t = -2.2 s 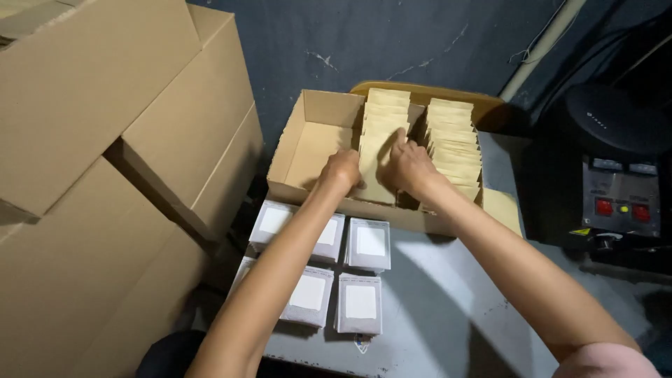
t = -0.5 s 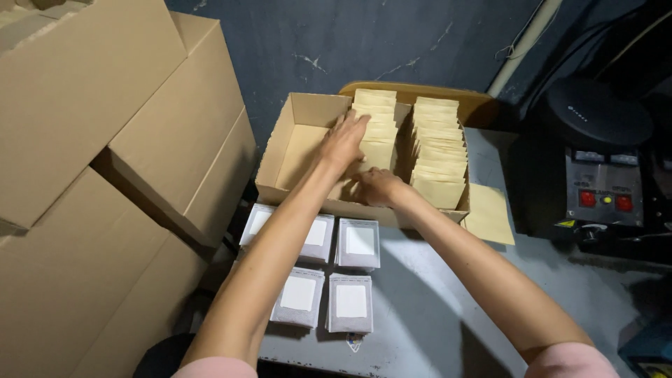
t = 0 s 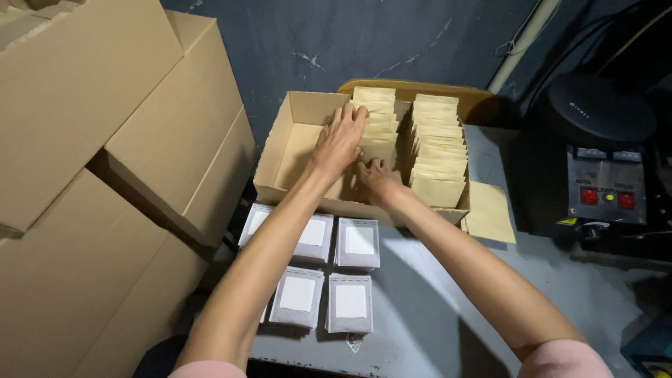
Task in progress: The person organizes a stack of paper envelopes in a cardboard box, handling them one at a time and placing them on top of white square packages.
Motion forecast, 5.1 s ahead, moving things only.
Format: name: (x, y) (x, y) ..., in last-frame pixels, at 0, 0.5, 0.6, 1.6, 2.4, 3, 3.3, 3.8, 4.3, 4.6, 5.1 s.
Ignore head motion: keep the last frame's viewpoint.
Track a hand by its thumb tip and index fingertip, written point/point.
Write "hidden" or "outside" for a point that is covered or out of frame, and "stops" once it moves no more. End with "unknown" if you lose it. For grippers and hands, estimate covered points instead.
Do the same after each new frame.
tan paper envelope: (377, 155) (378, 153) (379, 153) (372, 152) (373, 151) (364, 164) stops
tan paper envelope: (489, 212) (489, 212) (489, 212) (489, 212) (489, 212) (489, 212) (489, 212) (484, 220) (526, 196) (393, 248) (350, 289)
left hand: (357, 150)/(363, 119) (357, 153)/(369, 104) (357, 156)/(370, 106) (354, 156)/(373, 99) (341, 158)/(366, 102) (333, 170)/(327, 93) (310, 232)/(321, 188) (310, 292)/(317, 259) (330, 314)/(336, 284) (339, 318)/(314, 260) (288, 305)/(298, 253)
right hand: (372, 195)/(362, 165) (381, 192)/(370, 170) (381, 191)/(373, 173) (365, 183)/(360, 175) (365, 180)/(356, 174) (415, 166)/(395, 152) (501, 199)/(498, 185) (483, 266)/(478, 240) (548, 222)/(583, 216) (420, 248)/(438, 207) (373, 290)/(381, 292)

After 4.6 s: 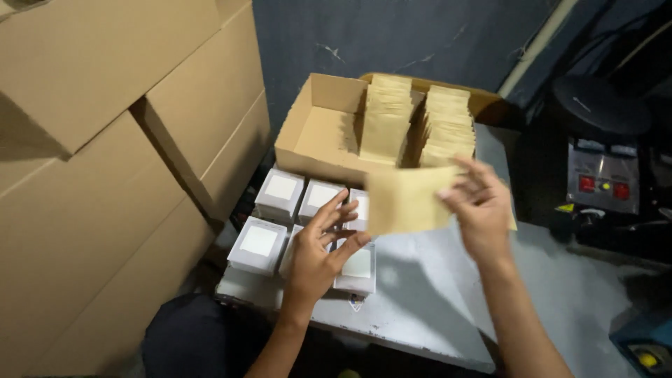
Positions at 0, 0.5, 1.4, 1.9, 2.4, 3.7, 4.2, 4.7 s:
tan paper envelope: (412, 200) (372, 225) (390, 220) (391, 230) (370, 216) (370, 224) (370, 220) (366, 220)
left hand: (368, 236)/(346, 193) (324, 220)/(329, 189) (367, 241)/(366, 230) (362, 230)/(347, 200) (347, 224)/(342, 217) (341, 230)/(339, 226) (338, 229)/(340, 226) (328, 220)/(333, 226)
right hand: (439, 194)/(457, 159) (394, 230)/(401, 231) (392, 239)/(386, 221) (413, 214)/(405, 206) (406, 217)/(410, 195) (399, 222)/(399, 227) (402, 225)/(395, 220) (407, 221)/(395, 215)

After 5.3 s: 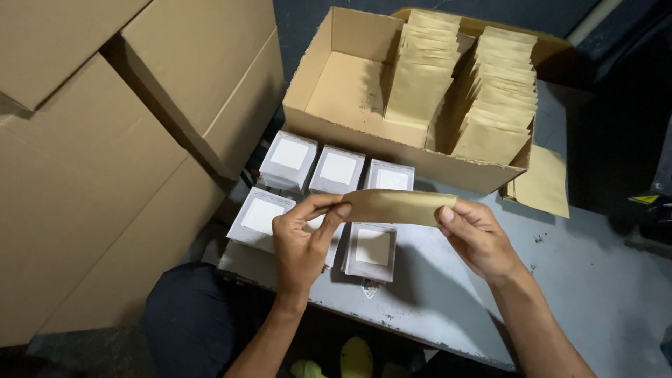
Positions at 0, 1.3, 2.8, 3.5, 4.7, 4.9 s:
tan paper envelope: (399, 208) (357, 210) (299, 191) (339, 206) (348, 214) (354, 217)
white square sachet: (371, 250) hidden (401, 219) (419, 227) hidden hidden
left hand: (349, 209)/(347, 202) (393, 249)/(319, 167) (320, 199)/(255, 170) (348, 215)/(303, 181) (377, 231)/(303, 185) (382, 236)/(312, 185)
right hand: (451, 215)/(428, 207) (389, 257)/(375, 241) (429, 209)/(419, 198) (409, 231)/(431, 230) (414, 229)/(415, 221) (406, 236)/(409, 214)

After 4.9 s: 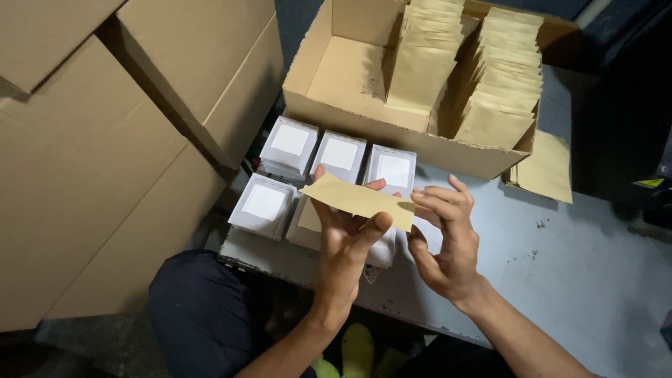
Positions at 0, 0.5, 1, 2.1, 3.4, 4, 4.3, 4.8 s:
tan paper envelope: (359, 202) (429, 194) (422, 174) (440, 43) (424, 73) stops
tan paper envelope: (546, 167) (546, 167) (546, 167) (546, 167) (546, 167) (546, 167) (546, 167) (554, 155)
left hand: (388, 219)/(316, 170) (382, 230)/(372, 175) (392, 213)/(396, 200) (407, 41)/(411, 25) (392, 60)/(388, 68) (382, 115)/(377, 96) (371, 149)/(369, 130) (393, 172)/(391, 151)
right hand: (412, 221)/(415, 198) (452, 206)/(461, 192) (432, 214)/(430, 171) (478, 44)/(481, 27) (476, 38)/(488, 16) (551, 175)/(560, 152) (543, 200)/(544, 170) (551, 194)/(551, 179)

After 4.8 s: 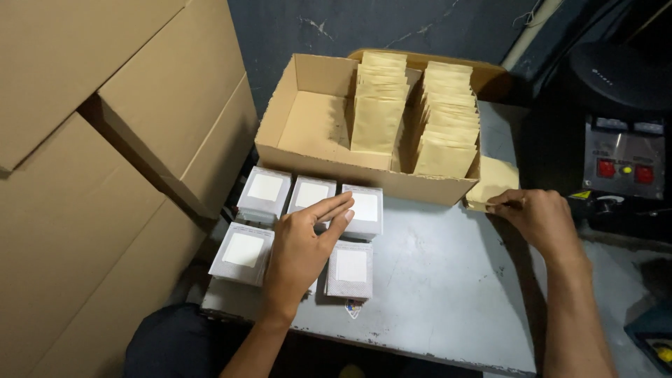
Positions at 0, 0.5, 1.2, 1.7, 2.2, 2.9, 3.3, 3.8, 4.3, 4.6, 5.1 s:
tan paper envelope: (494, 183) (505, 174) (345, 214) (355, 208) (390, 234) (347, 204) (352, 208) (353, 202) (353, 203) (350, 210) (354, 213)
left hand: (349, 217)/(346, 197) (373, 234)/(362, 195) (340, 218)/(310, 165) (333, 206)/(313, 170) (316, 198)/(349, 191) (326, 215)/(320, 202) (328, 218)/(320, 207) (330, 214)/(324, 204) (328, 212)/(323, 203) (347, 225)/(332, 210) (317, 204)/(326, 213)
right hand: (499, 216)/(496, 203) (538, 178)/(572, 152) (384, 222)/(387, 220) (380, 225)/(391, 178) (413, 243)/(399, 229) (392, 207)/(396, 184) (392, 213)/(408, 200) (390, 213)/(397, 190) (392, 211)/(395, 206) (387, 218)/(385, 209) (396, 213)/(386, 214)

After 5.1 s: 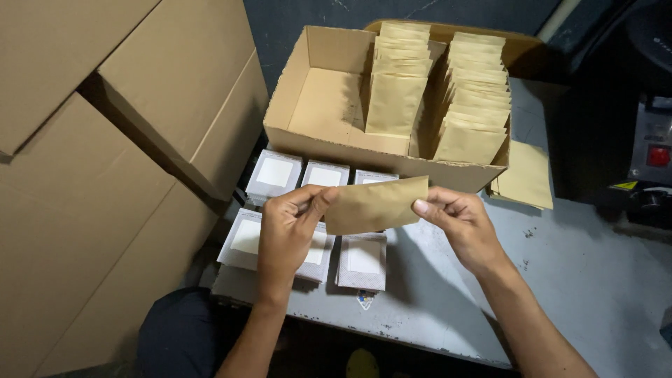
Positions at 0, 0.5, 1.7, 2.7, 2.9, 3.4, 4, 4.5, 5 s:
tan paper envelope: (376, 206) (381, 197) (383, 198) (340, 199) (295, 185) (269, 183) (270, 186) (301, 197) (322, 205)
white square sachet: (363, 259) (363, 259) (363, 259) (363, 259) (363, 259) (354, 262) (376, 236) (411, 208) (423, 219)
left hand: (333, 193)/(342, 201) (346, 208)/(341, 191) (340, 200)/(341, 190) (359, 221)/(299, 161) (311, 193)/(254, 152) (280, 196)/(233, 153) (277, 196)/(237, 155) (287, 201)/(272, 167) (309, 197)/(278, 182)
right hand: (418, 204)/(407, 205) (424, 197)/(412, 197) (429, 201)/(409, 185) (374, 256)/(371, 219) (379, 239)/(377, 230) (353, 294)/(349, 274) (392, 234)/(389, 226) (410, 224)/(415, 209) (410, 227)/(433, 222)

